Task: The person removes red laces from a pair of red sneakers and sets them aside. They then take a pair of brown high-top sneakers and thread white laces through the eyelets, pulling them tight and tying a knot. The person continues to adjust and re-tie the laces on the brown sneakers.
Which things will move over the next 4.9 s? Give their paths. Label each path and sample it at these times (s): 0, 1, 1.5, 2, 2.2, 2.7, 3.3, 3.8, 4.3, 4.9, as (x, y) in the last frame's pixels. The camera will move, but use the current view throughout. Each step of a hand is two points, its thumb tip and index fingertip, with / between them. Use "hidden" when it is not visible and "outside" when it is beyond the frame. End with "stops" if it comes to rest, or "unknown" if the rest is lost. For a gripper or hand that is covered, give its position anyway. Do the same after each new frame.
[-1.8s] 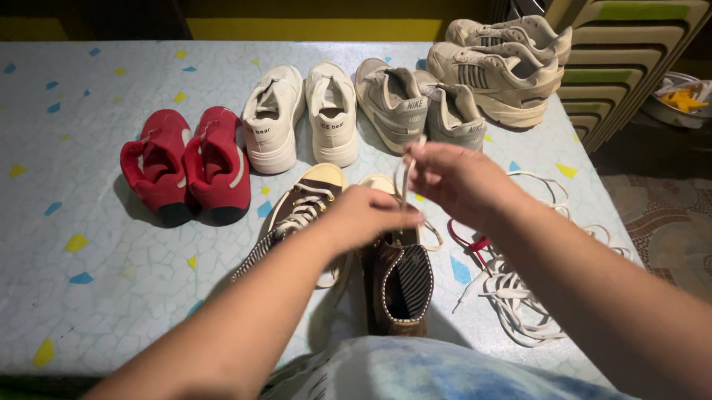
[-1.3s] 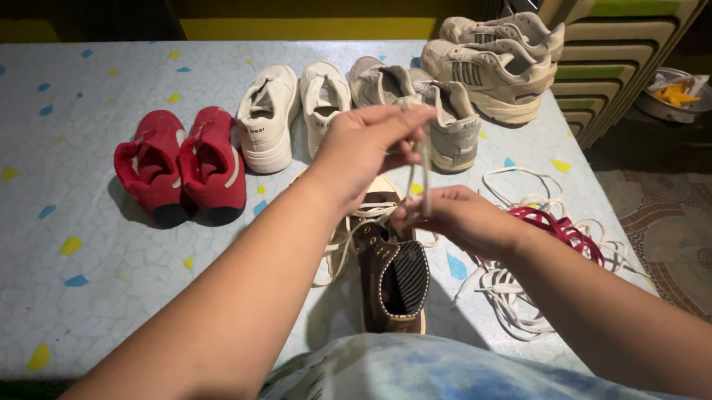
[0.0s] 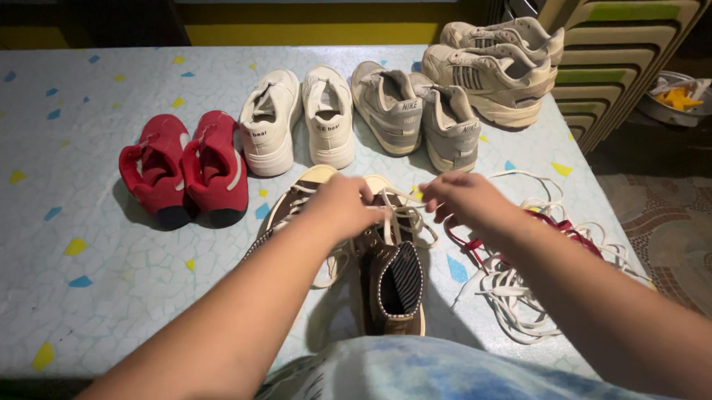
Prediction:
brown high-top sneaker: (393, 264) (390, 261) (390, 262) (392, 261) (393, 262) (388, 259) (363, 265) (371, 278) (365, 270) (392, 266)
white shoelace: (395, 213) (374, 222) (376, 217) (374, 215) (373, 214) (372, 201) (363, 196) (380, 200) (362, 199) (366, 207)
left hand: (386, 217)/(365, 209) (367, 222)/(361, 219) (369, 211)/(365, 209) (386, 182)/(368, 182) (387, 166)/(381, 180) (370, 156)/(384, 161) (362, 164)/(374, 174) (380, 205)/(380, 210) (364, 157)/(374, 185) (343, 168)/(322, 173)
right hand: (429, 189)/(424, 199) (382, 234)/(376, 232) (380, 235)/(372, 232) (385, 236)/(377, 234) (385, 237)/(376, 231) (380, 197)/(373, 205) (375, 193)/(359, 196) (409, 157)/(394, 160) (384, 160)/(373, 171) (393, 211)/(390, 208)

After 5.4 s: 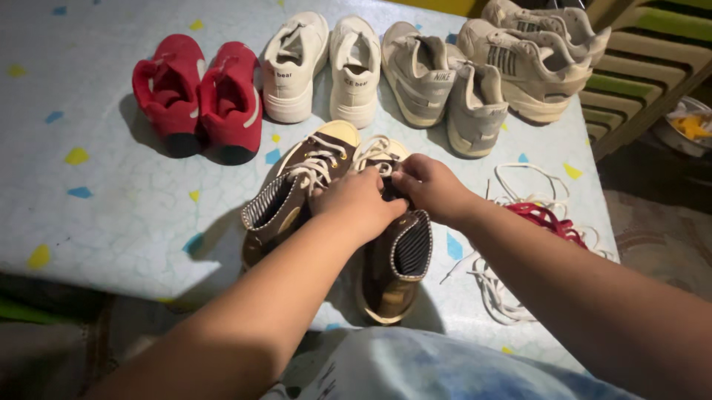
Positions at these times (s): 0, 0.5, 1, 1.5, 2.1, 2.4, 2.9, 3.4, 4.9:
white shoelace: (380, 164) (391, 164) (414, 174) (429, 158) (421, 174) (469, 154) (472, 143) (399, 180) (388, 170)
left hand: (406, 209)/(377, 188) (399, 198)/(388, 191) (430, 137)/(425, 149) (414, 194)/(415, 192) (428, 151)/(426, 169) (448, 174)/(443, 175) (455, 147)/(446, 163) (381, 182)/(386, 164) (395, 157)/(386, 156)
right hand: (399, 179)/(399, 179) (414, 149)/(404, 148) (422, 196)/(418, 193) (457, 128)/(444, 132) (469, 137)/(451, 134) (488, 128)/(467, 122) (500, 128)/(477, 138) (445, 230)/(454, 225) (408, 157)/(404, 162)

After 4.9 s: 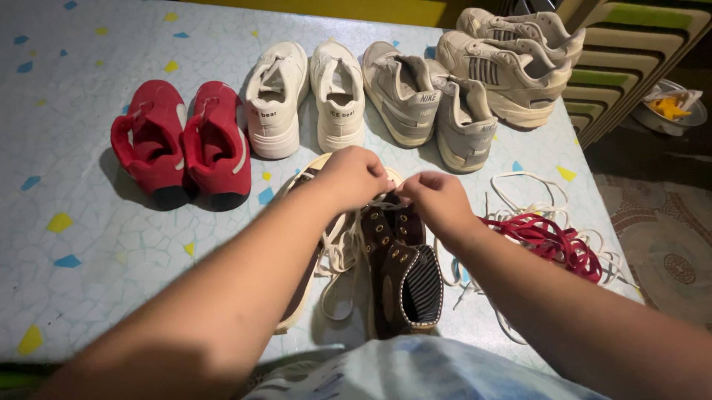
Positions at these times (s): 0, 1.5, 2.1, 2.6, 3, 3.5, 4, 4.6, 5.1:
white shoelace: (384, 200) (386, 188) (392, 184) (382, 190) (394, 197) (360, 195) (393, 198) (411, 194) (421, 168)
left hand: (389, 187)/(380, 186) (398, 167)/(399, 173) (380, 194)/(378, 198) (382, 165)/(388, 179) (403, 197)/(407, 203) (355, 152)/(344, 159) (373, 199)/(379, 202) (410, 212)/(407, 204) (419, 157)/(421, 174)
right hand: (402, 185)/(399, 189) (402, 195)/(387, 178) (411, 159)/(396, 159) (398, 175)/(389, 180) (402, 207)/(382, 189) (416, 176)/(404, 183) (403, 211)/(406, 203) (427, 171)/(419, 179) (435, 184)/(422, 194)

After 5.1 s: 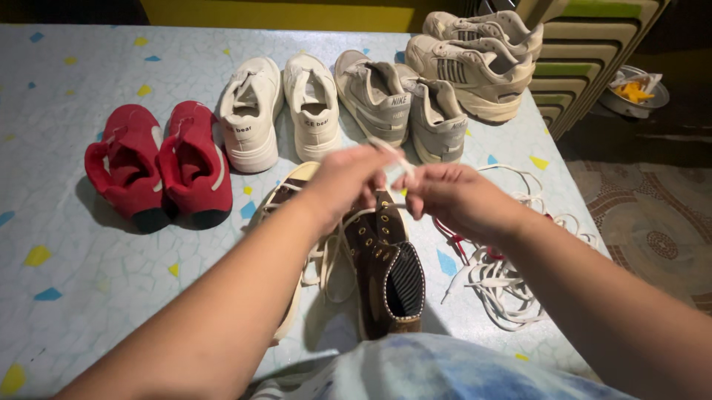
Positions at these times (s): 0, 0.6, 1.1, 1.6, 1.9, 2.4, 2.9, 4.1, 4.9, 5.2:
brown high-top sneaker: (384, 258) (384, 258) (384, 258) (384, 258) (384, 258) (392, 271) (385, 262) (443, 276) (648, 254) (648, 254)
white shoelace: (398, 167) (378, 184) (400, 191) (439, 176) (418, 170) (437, 160) (484, 220) outside (572, 177) (486, 171)
left hand: (395, 156)/(399, 172) (362, 142)/(381, 163) (409, 139)/(424, 152) (435, 195)/(446, 208) (421, 124)/(446, 138) (415, 155)/(433, 201) (381, 226)/(356, 219) (496, 158)/(485, 181) (582, 110)/(592, 129) (497, 93)/(497, 114)
right hand: (413, 181)/(401, 192) (411, 204)/(397, 212) (426, 189)/(404, 203) (464, 175)/(437, 163) (425, 212)/(409, 218) (478, 129)/(459, 133) (507, 159)/(489, 160) outside (663, 200)/(619, 190) (711, 185)/outside

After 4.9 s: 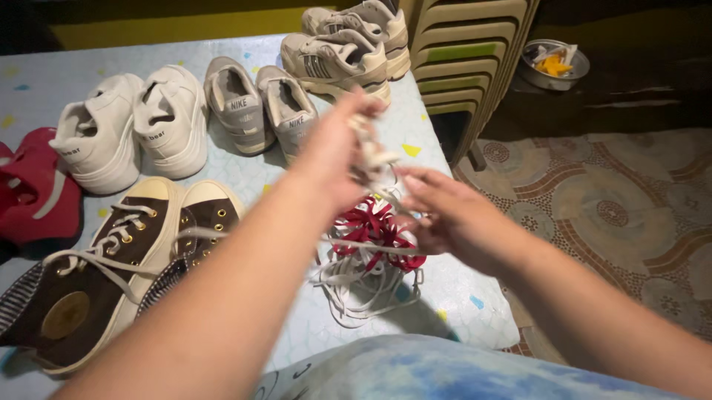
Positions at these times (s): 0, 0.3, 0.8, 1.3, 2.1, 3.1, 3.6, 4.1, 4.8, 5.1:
brown high-top sneaker: (198, 239) (198, 239) (198, 239) (198, 239) (158, 308) (100, 306) outside stops
brown high-top sneaker: (95, 283) (95, 283) (95, 283) (95, 283) (95, 290) (104, 285) (105, 295) (88, 302) (46, 307) (51, 309)
white shoelace: (376, 167) (282, 170) (393, 209) (392, 206) (374, 219) stops
white shoelace: (111, 244) (111, 244) (111, 244) (111, 244) (111, 244) (111, 244) (111, 244) (111, 244) (79, 253) (109, 251)
left hand: (357, 98)/(371, 117) (269, 90)/(281, 111) (395, 164)/(397, 196) (390, 207)/(373, 199) (101, 266)/(102, 234) (86, 275)/(97, 262) (74, 283)/(80, 275) (43, 303)/(28, 303) (71, 276)/(91, 275) (69, 258)/(78, 272)
right hand: (416, 184)/(395, 177) (479, 162)/(483, 190) (465, 140)/(462, 161) (418, 203)/(429, 177) (170, 278)/(185, 263) (130, 251)/(161, 241) (118, 284)/(148, 281) (132, 291)/(156, 294) (39, 288)/(57, 281) (18, 280)/(41, 275)

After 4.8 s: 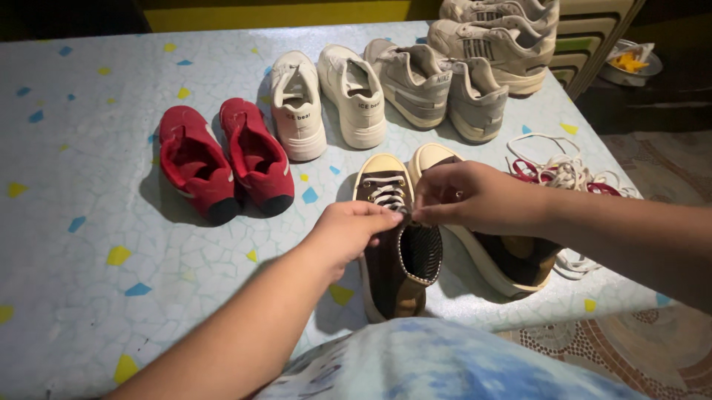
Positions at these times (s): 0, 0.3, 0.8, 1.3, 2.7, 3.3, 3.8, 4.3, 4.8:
brown high-top sneaker: (392, 242) (400, 243) (397, 243) (396, 241) (396, 241) (396, 241) (398, 251) (401, 246) (403, 252)
white shoelace: (389, 200) (390, 203) (392, 201) (389, 195) (388, 194) (384, 192) (400, 211) (409, 213) (432, 204)
left hand: (398, 217)/(397, 220) (388, 203)/(386, 217) (396, 159)/(400, 174) (390, 175)/(393, 179) (372, 189)/(382, 209) (363, 180)/(359, 194) (411, 223)/(409, 199) (387, 230)/(395, 218) (434, 217)/(424, 213)
right hand: (420, 220)/(420, 217) (395, 214)/(400, 212) (387, 206)/(391, 210) (404, 168)/(390, 173) (400, 180)/(393, 185) (411, 168)/(406, 183) (429, 210)/(425, 220) (441, 190)/(441, 204) (454, 175)/(443, 178)

